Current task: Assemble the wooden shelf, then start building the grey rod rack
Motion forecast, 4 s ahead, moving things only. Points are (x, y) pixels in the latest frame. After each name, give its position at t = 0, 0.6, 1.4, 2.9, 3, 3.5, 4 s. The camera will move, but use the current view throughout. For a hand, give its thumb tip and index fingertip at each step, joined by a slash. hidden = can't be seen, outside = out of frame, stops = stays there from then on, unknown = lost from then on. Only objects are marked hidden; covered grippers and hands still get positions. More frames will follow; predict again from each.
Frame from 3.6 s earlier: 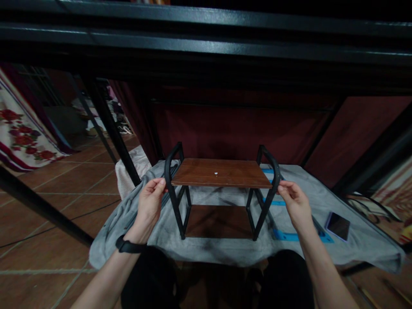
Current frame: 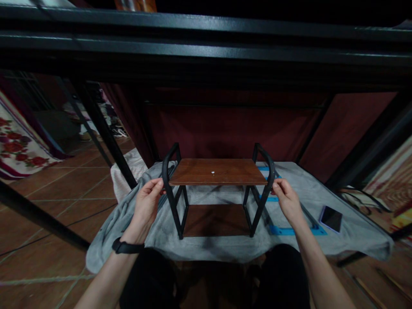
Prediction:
left hand: (164, 182)/(164, 182) (164, 182)/(164, 182) (166, 183)/(166, 181) (166, 184)/(165, 182) (166, 184)/(165, 182) (167, 186)/(168, 186) (168, 196)/(170, 196)

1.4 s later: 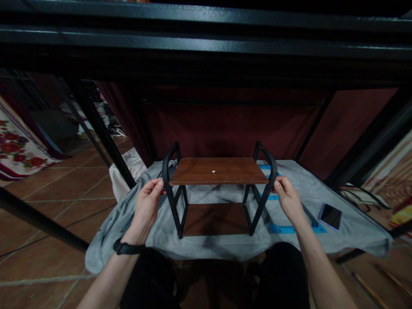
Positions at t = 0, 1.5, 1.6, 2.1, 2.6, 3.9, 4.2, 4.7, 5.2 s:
left hand: (164, 182)/(164, 181) (165, 184)/(163, 182) (164, 184)/(163, 182) (165, 186)/(166, 185) (167, 196)/(169, 195) (186, 232)/(185, 226) (181, 239)/(184, 232) (181, 239)/(184, 232) (179, 234)/(178, 235)
right hand: (275, 182)/(272, 186) (275, 182)/(273, 187) (275, 183)/(274, 187) (277, 183)/(273, 182) (275, 190)/(266, 188) (254, 229)/(255, 232) stops

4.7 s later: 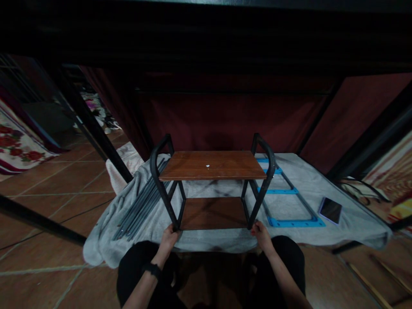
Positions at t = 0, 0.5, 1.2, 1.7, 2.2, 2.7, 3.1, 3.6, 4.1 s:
left hand: (178, 233)/(182, 227) (176, 228)/(176, 229) (176, 228)/(173, 231) (176, 228)/(173, 231) (177, 227)/(173, 231) (177, 228)/(172, 232) (177, 227)/(173, 231) stops

